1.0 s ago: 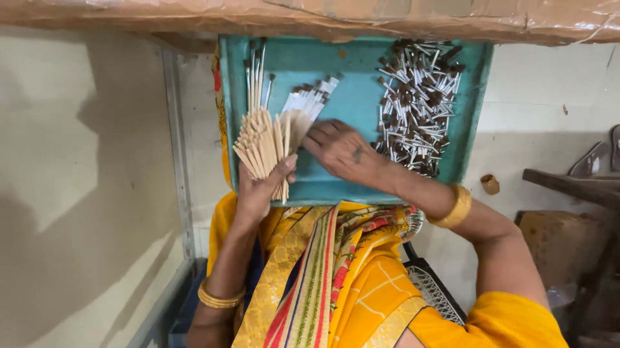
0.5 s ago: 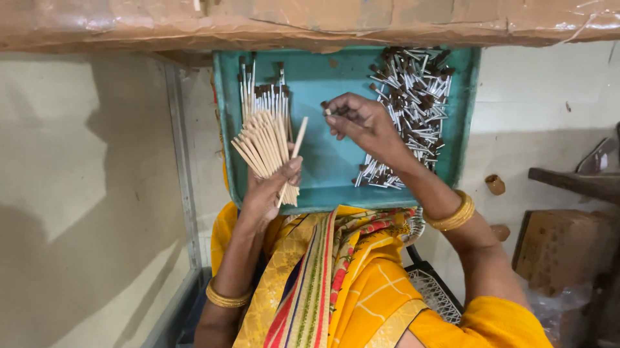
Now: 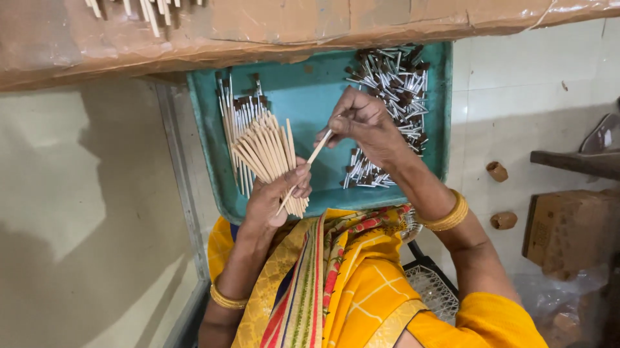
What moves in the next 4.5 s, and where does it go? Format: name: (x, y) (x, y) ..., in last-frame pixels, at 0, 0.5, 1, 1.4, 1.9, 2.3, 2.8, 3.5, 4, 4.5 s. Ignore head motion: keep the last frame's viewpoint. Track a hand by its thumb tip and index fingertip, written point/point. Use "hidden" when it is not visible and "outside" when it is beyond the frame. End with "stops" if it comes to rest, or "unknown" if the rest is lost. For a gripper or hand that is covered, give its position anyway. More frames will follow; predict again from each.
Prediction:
bundle of wooden handles: (272, 162) (280, 169) (249, 153) (257, 151) (277, 152) (290, 175) (256, 167) (278, 162) (265, 162) (265, 159)
wooden-handled paintbrush: (307, 166) (288, 132) (259, 110) stops
wooden-handled paintbrush: hidden hidden hidden (286, 145) (307, 153) (301, 147) stops
wooden-handled paintbrush: hidden hidden hidden hidden hidden hidden hidden (303, 166) (304, 161) (309, 153)
left hand: (300, 170)/(303, 162) (289, 169)/(282, 157) (269, 160)/(262, 148) (284, 156)/(277, 140) (305, 159)/(307, 152) (296, 175)/(286, 164) (279, 174)/(277, 171) (302, 170)/(306, 164) (297, 172)/(299, 166) (284, 168)/(282, 166)
right hand: (336, 117)/(340, 117) (339, 94)/(344, 86) (350, 87)/(350, 77) (345, 71)/(346, 60) (347, 103)/(347, 107) (328, 125)/(328, 127) (334, 95)/(336, 86) (336, 120)/(340, 122) (328, 126)/(330, 123) (350, 102)/(347, 85)

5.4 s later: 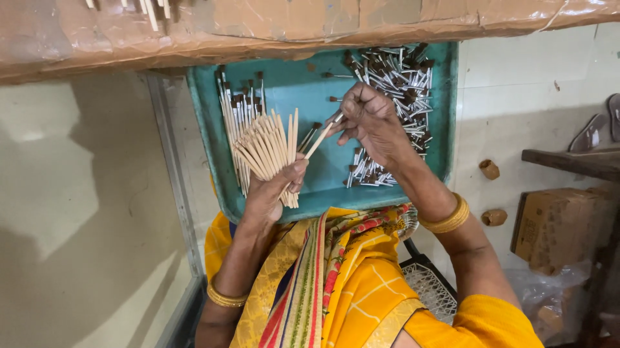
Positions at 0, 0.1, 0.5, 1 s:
bundle of wooden handles: (270, 157) (273, 157) (288, 171) (267, 152)
left hand: (301, 166)/(301, 157) (302, 166)/(302, 157) (293, 172)/(287, 162) (295, 158)/(295, 149)
right hand: (348, 102)/(348, 108) (345, 108)/(346, 114) (332, 104)/(333, 95) (339, 89)/(341, 86)

